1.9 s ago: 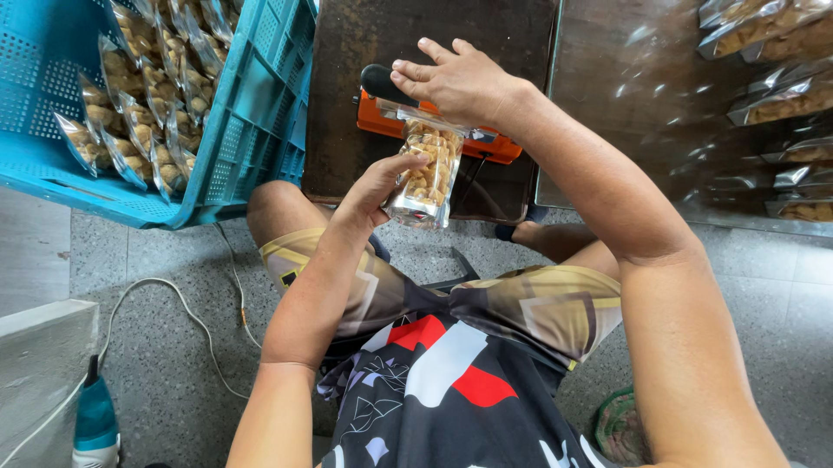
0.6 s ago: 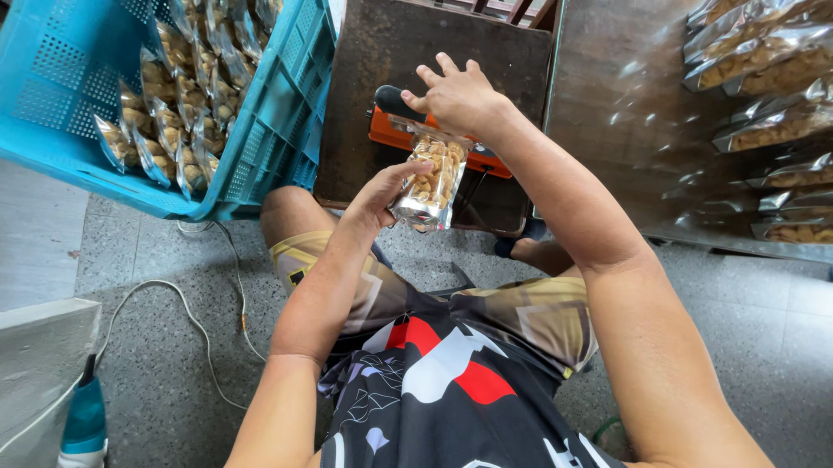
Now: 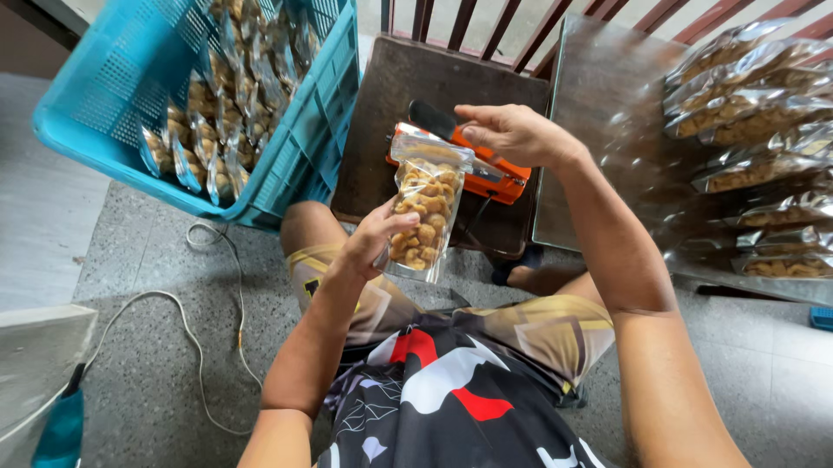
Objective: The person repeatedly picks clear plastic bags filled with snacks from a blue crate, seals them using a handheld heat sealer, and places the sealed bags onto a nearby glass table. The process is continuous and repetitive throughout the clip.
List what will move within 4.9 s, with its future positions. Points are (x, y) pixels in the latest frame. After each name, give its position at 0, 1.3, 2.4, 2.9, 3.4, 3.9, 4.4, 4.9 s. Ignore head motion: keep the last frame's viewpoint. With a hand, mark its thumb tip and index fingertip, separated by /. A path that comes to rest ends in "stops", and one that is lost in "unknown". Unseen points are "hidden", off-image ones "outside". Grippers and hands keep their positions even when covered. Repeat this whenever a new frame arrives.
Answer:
orange heat sealer: (471, 162) (471, 162) (471, 162) (471, 162) (471, 162) (471, 162) (435, 139) (438, 147)
clear bag of snacks: (424, 205) (184, 23) hidden hidden hidden hidden hidden hidden
clear bag of snacks: hidden hidden hidden hidden (794, 173) (562, 182) (406, 181) (419, 176)
left hand: (414, 217)/(428, 196) (168, 18)/(163, 17) outside (652, 87)/(663, 74) (711, 146)/(713, 137) (550, 219)/(561, 149) (402, 163)/(412, 171) (418, 150)/(426, 163)
right hand: (468, 135)/(459, 108) outside outside (642, 104)/(648, 85) (827, 174)/(825, 179) (603, 160)/(587, 136) (446, 112)/(410, 78) (429, 123)/(403, 96)

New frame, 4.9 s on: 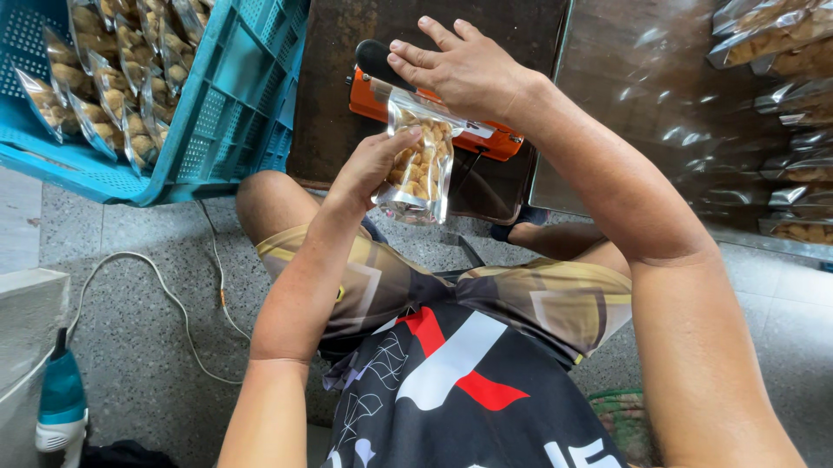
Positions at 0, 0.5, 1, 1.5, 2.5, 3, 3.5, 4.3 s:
clear bag of snacks: (419, 159) (424, 160) (422, 159) (423, 160) (406, 187) (213, 92) outside hidden
left hand: (416, 129)/(426, 140) (421, 129)/(433, 143) (419, 128)/(430, 137) (419, 129)/(430, 138) (395, 193)/(403, 157) (183, 56)/outside outside outside
right hand: (425, 88)/(391, 56) (412, 101)/(387, 60) (408, 101)/(384, 61) (407, 102)/(385, 59) (428, 110)/(418, 100) (153, 20)/(155, 11) outside outside

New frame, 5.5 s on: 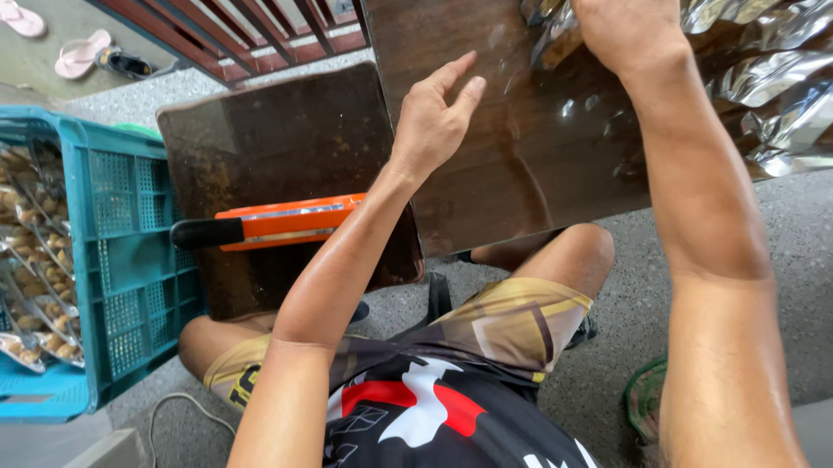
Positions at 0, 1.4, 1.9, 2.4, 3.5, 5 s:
clear bag of snacks: hidden (277, 277) (283, 274) (281, 275) (267, 306) (2, 295)
left hand: (482, 86)/(471, 53) (251, 270)/(286, 253) (256, 262)/(289, 249) (253, 263)/(285, 250) (240, 309)/(267, 282) outside

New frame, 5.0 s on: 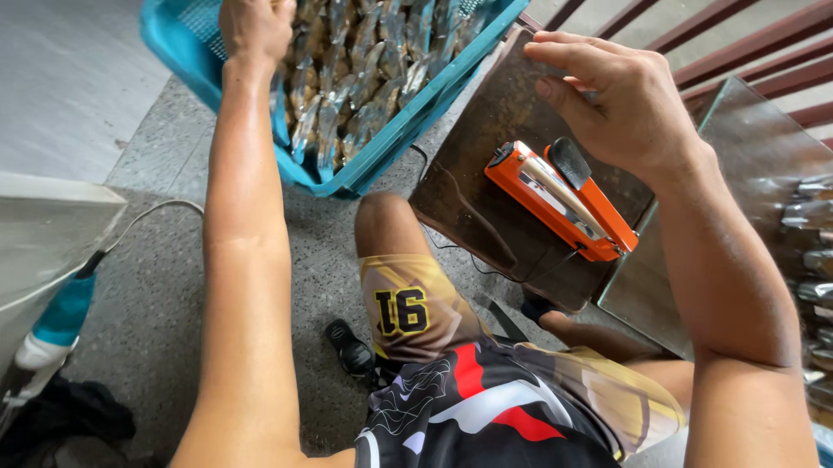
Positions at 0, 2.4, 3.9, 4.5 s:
left hand: outside outside (556, 215)/(550, 219) (561, 216)/(558, 220)

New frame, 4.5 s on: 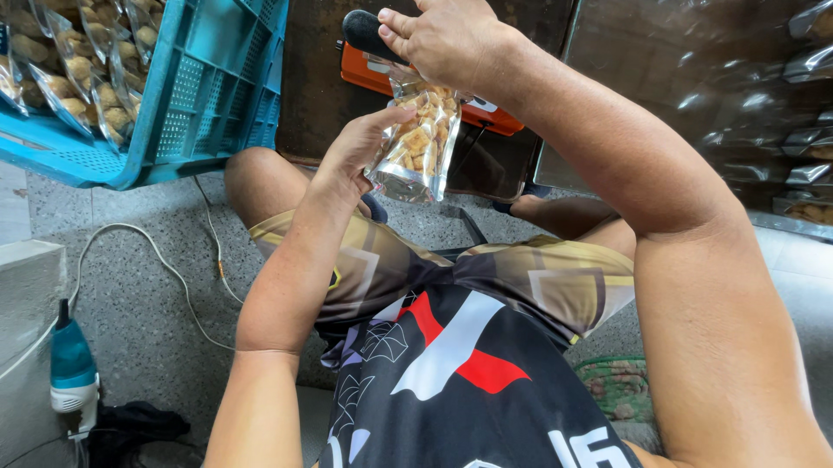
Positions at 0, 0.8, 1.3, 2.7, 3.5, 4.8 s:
orange heat sealer: (432, 83) (429, 83) (439, 70) (456, 56) stops
clear bag of snacks: (419, 135) (418, 137) (407, 151) hidden outside hidden
left hand: (412, 108)/(427, 112) (409, 109)/(423, 114) (395, 136)/(412, 139) unknown
right hand: (428, 56)/(383, 22) (416, 57)/(375, 23) (460, 34)/(407, 8) (86, 90)/(50, 94) (92, 126)/(99, 125) (109, 9)/outside

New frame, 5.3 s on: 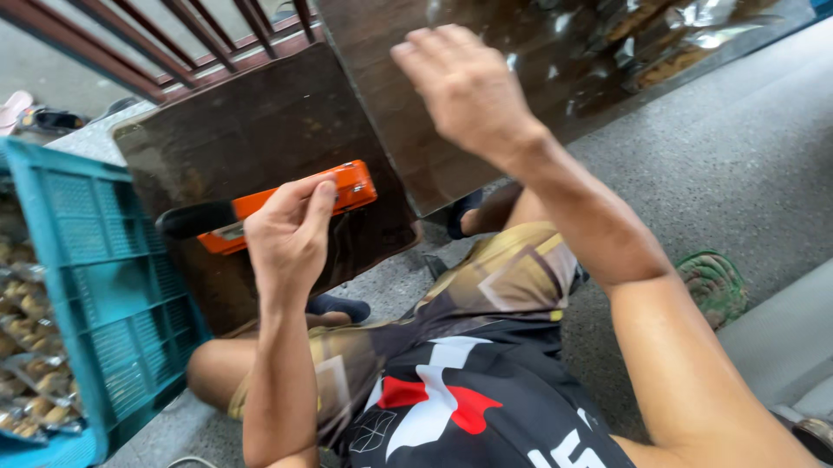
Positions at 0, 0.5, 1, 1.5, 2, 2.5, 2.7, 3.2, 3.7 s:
orange heat sealer: (271, 208) (271, 208) (271, 208) (241, 218) (256, 210) (266, 207) stops
clear bag of snacks: hidden hidden (385, 256) (279, 290) (254, 268) (254, 271) stops
left hand: (328, 183)/(328, 174) (451, 132)/(452, 125) (403, 306)/(353, 229) (265, 300)/(266, 271) (228, 273)/(248, 254) (229, 273)/(249, 254) (230, 274)/(249, 254) stops
right hand: (426, 77)/(405, 46) (646, 12)/(638, 1) (421, 211)/(387, 210) (236, 200)/(160, 203) (213, 198)/(162, 210) (250, 213)/(182, 209) (238, 213)/(179, 210) (247, 225)/(183, 207) (244, 220)/(184, 210)

